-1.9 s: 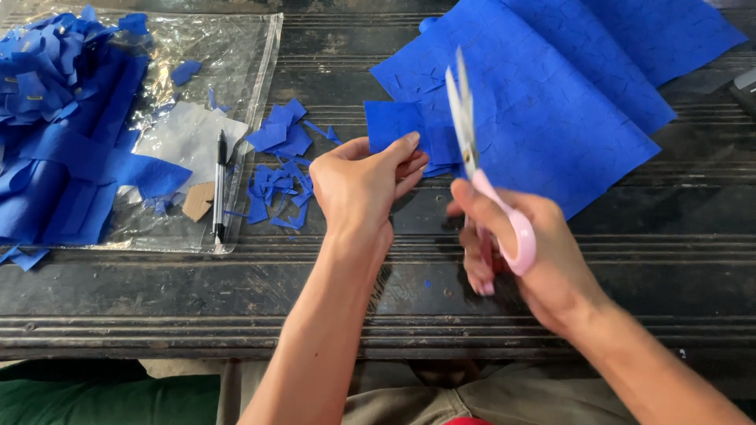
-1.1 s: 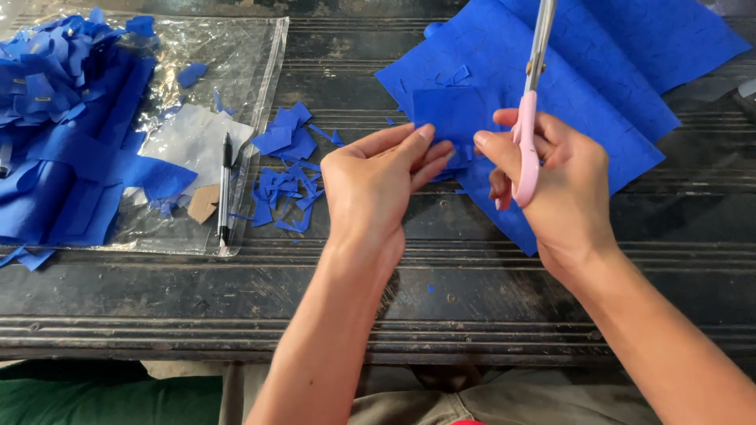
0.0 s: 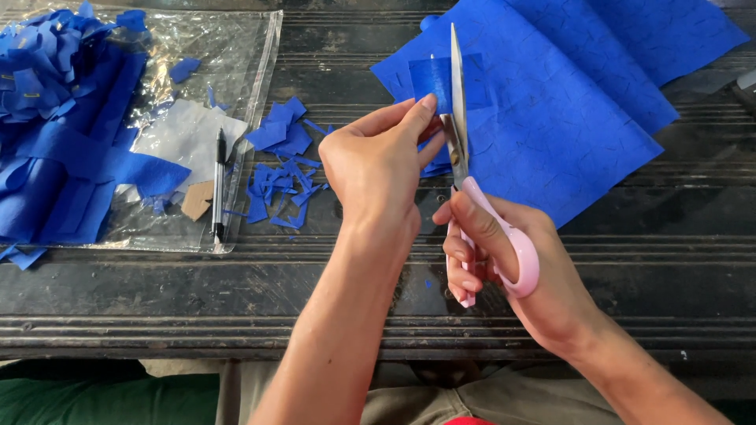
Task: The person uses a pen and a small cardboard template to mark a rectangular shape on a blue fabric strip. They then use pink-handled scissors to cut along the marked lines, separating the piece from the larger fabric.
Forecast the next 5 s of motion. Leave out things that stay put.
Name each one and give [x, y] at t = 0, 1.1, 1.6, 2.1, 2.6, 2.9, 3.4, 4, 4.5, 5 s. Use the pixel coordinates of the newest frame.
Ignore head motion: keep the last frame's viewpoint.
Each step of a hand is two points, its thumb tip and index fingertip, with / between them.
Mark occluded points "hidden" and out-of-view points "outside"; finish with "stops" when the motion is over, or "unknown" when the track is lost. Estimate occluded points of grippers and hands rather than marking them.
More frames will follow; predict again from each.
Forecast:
pink-handled scissors: [463, 177] [458, 191] [448, 208] [472, 170] [506, 95] [512, 95] [499, 90] [500, 91] [470, 164] [459, 170]
small blue fabric piece: [446, 84] [438, 109] [428, 142] [398, 114] [441, 152] [445, 149] [444, 158] [437, 164] [398, 90] [417, 93]
left hand: [436, 98]/[429, 104] [430, 117]/[421, 125] [419, 150]/[416, 154] [398, 125]/[394, 132] [434, 159]/[436, 168] [431, 156]/[435, 167] [459, 174]/[447, 173] [446, 168]/[424, 185] [418, 94]/[412, 101] [428, 100]/[402, 106]
right hand: [459, 196]/[437, 229] [439, 212]/[472, 253] [431, 219]/[447, 258] [444, 202]/[468, 235] [457, 146]/[470, 126] [462, 146]/[473, 128] [457, 146]/[468, 123] [456, 145]/[468, 125] [455, 193]/[435, 210] [445, 197]/[429, 220]

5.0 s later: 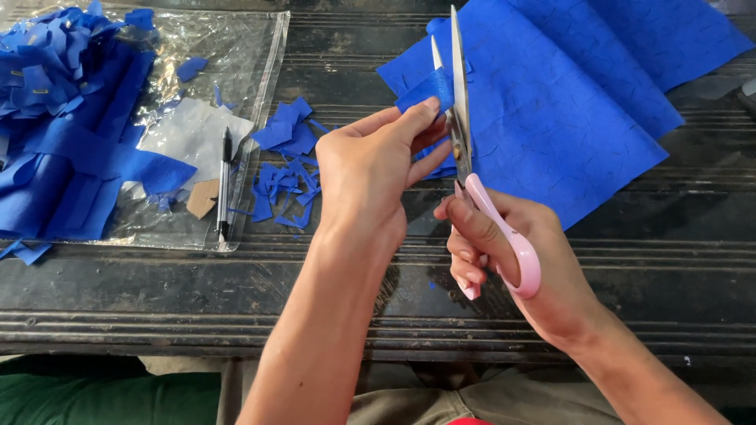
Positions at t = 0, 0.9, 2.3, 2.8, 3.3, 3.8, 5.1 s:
pink-handled scissors: [465, 172] [468, 170] [470, 181] [468, 183] [479, 178] [457, 193] [459, 191]
small blue fabric piece: [425, 94] [427, 92] [431, 107] [431, 111] [411, 120] [403, 113] [416, 101]
left hand: [436, 102]/[409, 108] [439, 99]/[415, 106] [442, 115]/[418, 119] [443, 119]/[420, 123] [423, 127]/[397, 121] [406, 123]/[398, 120] [426, 112]/[420, 117]
right hand: [452, 199]/[435, 221] [454, 196]/[439, 221] [465, 200]/[445, 233] [455, 206]/[455, 242] [463, 197]/[462, 232] [455, 220]/[445, 247] [457, 221]/[438, 239]

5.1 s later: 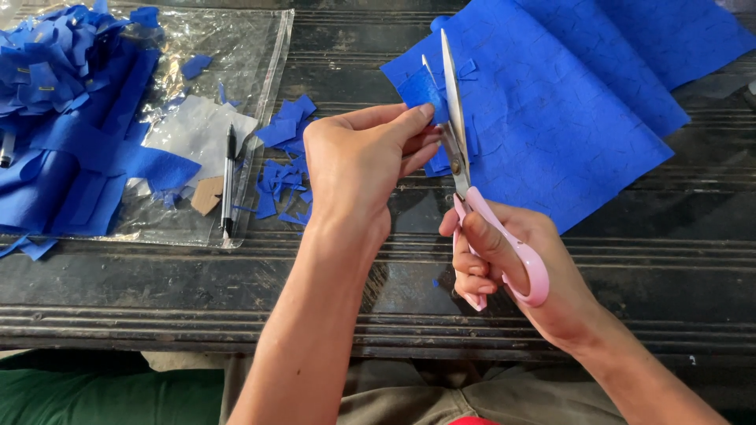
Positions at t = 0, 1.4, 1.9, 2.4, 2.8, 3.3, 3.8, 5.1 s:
pink-handled scissors: [464, 187] [478, 180] [461, 193] [459, 194] [466, 189] [465, 188] [467, 184] [463, 190]
small blue fabric piece: [422, 96] [418, 99] [418, 94] [420, 89] [430, 93] [435, 98] [439, 93] [425, 91]
left hand: [432, 107]/[426, 113] [423, 114]/[423, 116] [417, 113]/[415, 104] [424, 111]/[413, 95] [426, 104]/[421, 101] [438, 108]/[428, 108] [442, 107]/[432, 107] [426, 88]/[422, 88]
right hand: [462, 217]/[443, 235] [475, 202]/[458, 231] [461, 219]/[447, 246] [455, 226]/[450, 251] [468, 222]/[448, 240] [462, 217]/[447, 239] [474, 218]/[450, 237] [460, 215]/[446, 240]

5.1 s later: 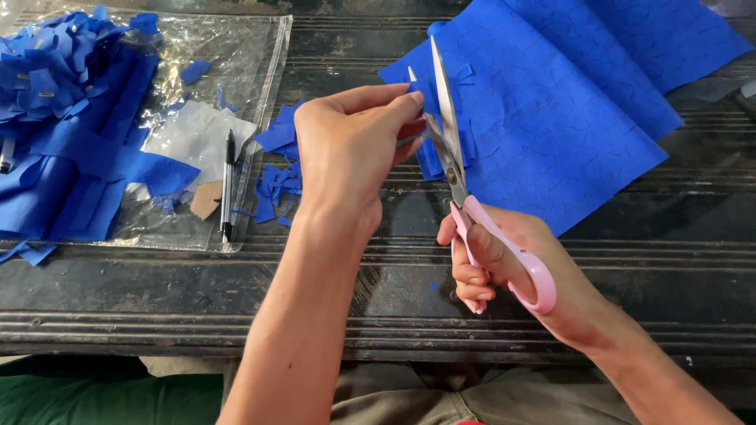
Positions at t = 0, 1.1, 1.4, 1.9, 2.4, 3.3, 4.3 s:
pink-handled scissors: [459, 195] [463, 189] [465, 189] [464, 188] [507, 116] [469, 170] [465, 167]
small blue fabric piece: [422, 98] [431, 103] [432, 102] [428, 84] [417, 104] [431, 81] [440, 93]
left hand: [422, 95]/[419, 95] [436, 100]/[427, 101] [436, 101]/[431, 101] [416, 84]/[416, 85] [414, 107]/[409, 95] [427, 89]/[420, 81] [443, 98]/[433, 101]
right hand: [457, 220]/[443, 244] [467, 218]/[453, 242] [468, 217]/[460, 245] [479, 222]/[444, 240] [460, 164]/[469, 155] [456, 186]/[434, 213] [461, 184]/[435, 215]

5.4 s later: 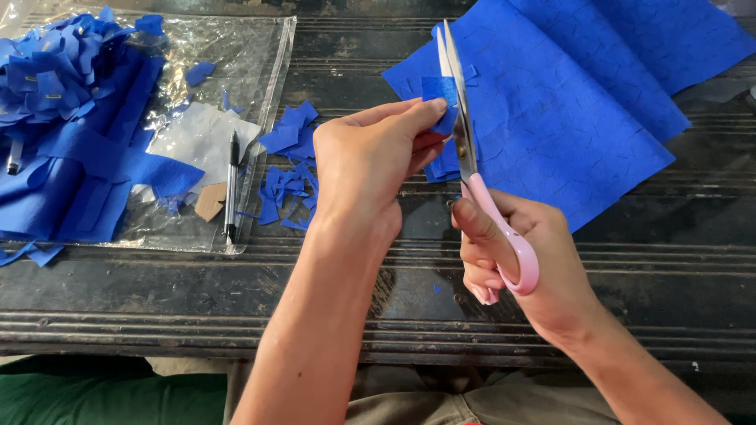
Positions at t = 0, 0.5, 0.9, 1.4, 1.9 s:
small blue fabric piece: [439, 100] [423, 90] [419, 86] [418, 78] [424, 79]
left hand: [443, 102]/[433, 105] [429, 94]/[426, 102] [430, 93]/[408, 91] [433, 90]/[419, 98] [436, 87]/[414, 88]
right hand: [452, 204]/[463, 234] [467, 193]/[453, 222] [464, 199]/[451, 226] [467, 205]/[448, 230] [469, 214]/[441, 233]

